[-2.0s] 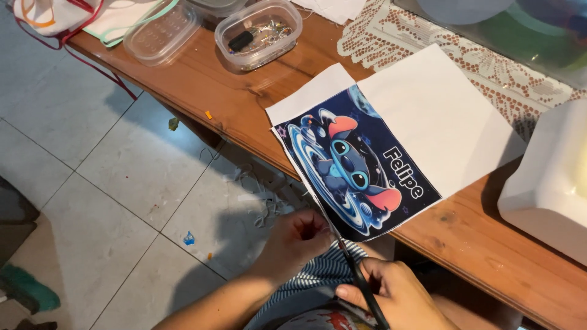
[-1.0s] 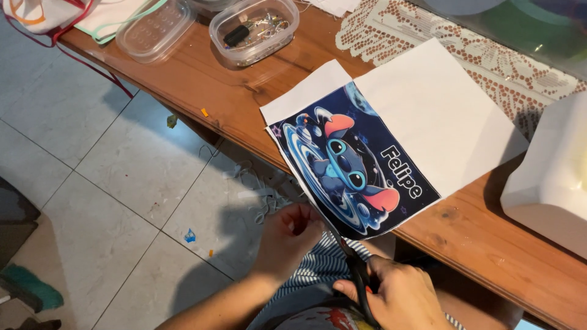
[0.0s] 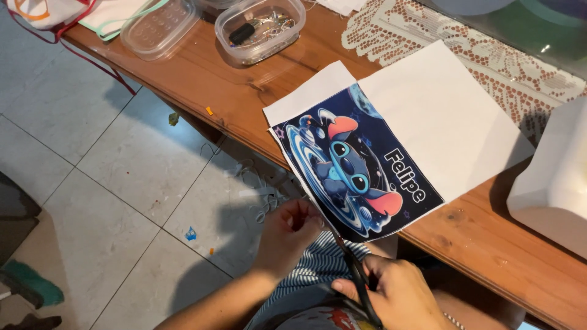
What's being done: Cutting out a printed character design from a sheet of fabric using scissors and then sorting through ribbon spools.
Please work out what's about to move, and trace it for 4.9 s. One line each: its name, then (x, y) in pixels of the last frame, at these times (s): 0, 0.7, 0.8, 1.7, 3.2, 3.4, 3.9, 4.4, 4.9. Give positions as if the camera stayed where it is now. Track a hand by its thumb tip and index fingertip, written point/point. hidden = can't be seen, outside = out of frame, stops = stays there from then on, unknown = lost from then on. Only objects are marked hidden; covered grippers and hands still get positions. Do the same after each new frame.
black-handled scissors: (350, 259) (346, 256) (346, 256) (344, 253) (339, 250) (339, 251) (341, 253) (339, 252) (337, 250)
left hand: (320, 220)/(321, 224) (319, 214)/(318, 225) (317, 215)/(317, 224) (307, 212)/(309, 217) (311, 220)/(309, 227) (312, 217)/(311, 226) (304, 209)/(303, 214) (308, 213)/(304, 224) (310, 216)/(302, 227)
right hand: (336, 283)/(370, 292) (329, 283)/(365, 284) (332, 280)/(370, 286) (328, 278)/(367, 285) (317, 280)/(355, 282) (320, 273)/(365, 285) (322, 279)/(367, 285) (316, 279)/(365, 283) (314, 278)/(358, 284)

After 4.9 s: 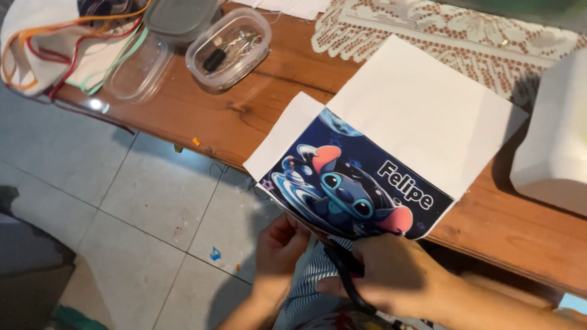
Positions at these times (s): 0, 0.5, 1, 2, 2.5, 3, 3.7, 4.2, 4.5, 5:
white fabric with Stitch 'Felipe' print: (380, 147) (380, 145) (379, 146) (383, 149) (386, 151) (389, 153) (393, 153) (396, 156) (398, 158) (401, 160)
black-handled scissors: (338, 256) (332, 251) (333, 252) (331, 252) (327, 249) (332, 256) (334, 256) (334, 258) (338, 260) (344, 263)
left hand: (309, 224)/(304, 237) (309, 227)/(312, 231) (297, 232)/(301, 231) (290, 219)/(290, 227) (293, 225)/(295, 228) (278, 218)/(279, 224) (285, 219)/(289, 219) (294, 222)/(300, 217) (296, 226)/(300, 224) (298, 226)/(301, 222)
right hand: (319, 288)/(364, 288) (313, 281)/(364, 283) (317, 281)/(357, 276) (314, 280)/(357, 276) (309, 278)/(356, 274) (313, 284)/(356, 268) (315, 286)/(357, 276) (312, 289)/(357, 282) (319, 287)/(348, 268) (330, 295)/(370, 285)

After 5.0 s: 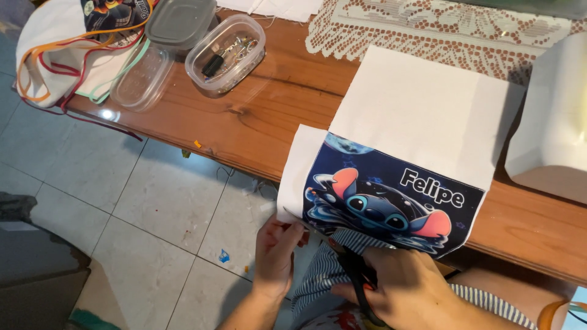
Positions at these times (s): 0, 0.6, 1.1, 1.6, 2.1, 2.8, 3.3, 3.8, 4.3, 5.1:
white fabric with Stitch 'Felipe' print: (399, 156) (400, 158) (403, 161) (407, 163) (406, 157) (368, 129) (370, 129) (366, 132) (364, 133) (369, 133)
black-handled scissors: (347, 259) (345, 261) (344, 264) (345, 265) (455, 200) (435, 168) (414, 291) (386, 278) stops
left hand: (300, 224)/(303, 220) (306, 228)/(309, 225) (313, 233)/(315, 226) (317, 236)/(320, 220) (296, 206)/(297, 195) (322, 210)/(330, 194) (338, 221)/(341, 214) (335, 224)/(332, 236) (336, 230)/(330, 243) (340, 236)/(341, 232)
right hand: (333, 291)/(373, 281) (332, 297)/(374, 283) (327, 299)/(355, 272) (329, 289)/(360, 284) (436, 238)/(451, 234) (397, 206)/(418, 200) (396, 317)/(405, 293) (366, 302)/(386, 289) (369, 296)/(405, 295) (372, 307)/(410, 310)

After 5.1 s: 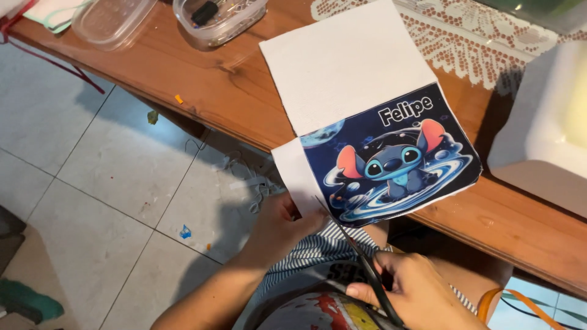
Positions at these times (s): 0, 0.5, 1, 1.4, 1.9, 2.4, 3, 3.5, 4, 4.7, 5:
white fabric with Stitch 'Felipe' print: (369, 116) (365, 121) (365, 129) (358, 131) (358, 134) (358, 134) (356, 139) (358, 141) stops
black-handled scissors: (363, 261) (361, 265) (359, 266) (361, 269) (361, 264) (354, 256) (354, 257) (353, 255) (353, 253) (345, 241) (343, 240)
left hand: (326, 215)/(326, 212) (334, 224)/(335, 225) (343, 232)/(340, 245) (329, 224)/(334, 210) (325, 222)/(329, 215) (324, 226)/(332, 228) (309, 205)/(308, 196) (307, 205)/(311, 210) (310, 206)/(310, 218) (313, 209)/(314, 218) (312, 204)/(312, 215)
right hand: (348, 287)/(383, 291) (346, 293)/(384, 295) (341, 297)/(372, 290) (347, 292)/(381, 296) (347, 289)/(375, 289) (340, 284)/(358, 278) (339, 283)/(366, 282) (337, 287)/(373, 287) (342, 282)/(356, 275) (327, 272)/(362, 272) (324, 269)/(365, 269)

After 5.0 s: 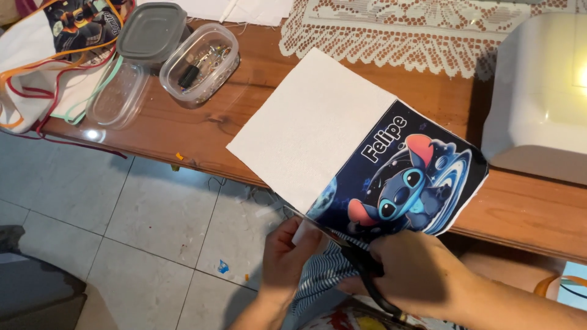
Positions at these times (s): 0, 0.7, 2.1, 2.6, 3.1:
white fabric with Stitch 'Felipe' print: (355, 154) (354, 136) (354, 136) (347, 124) (339, 110)
left hand: (317, 225)/(320, 236) (222, 225)/(215, 208) unknown
right hand: (340, 288)/(382, 281) (364, 256)/(369, 250) unknown

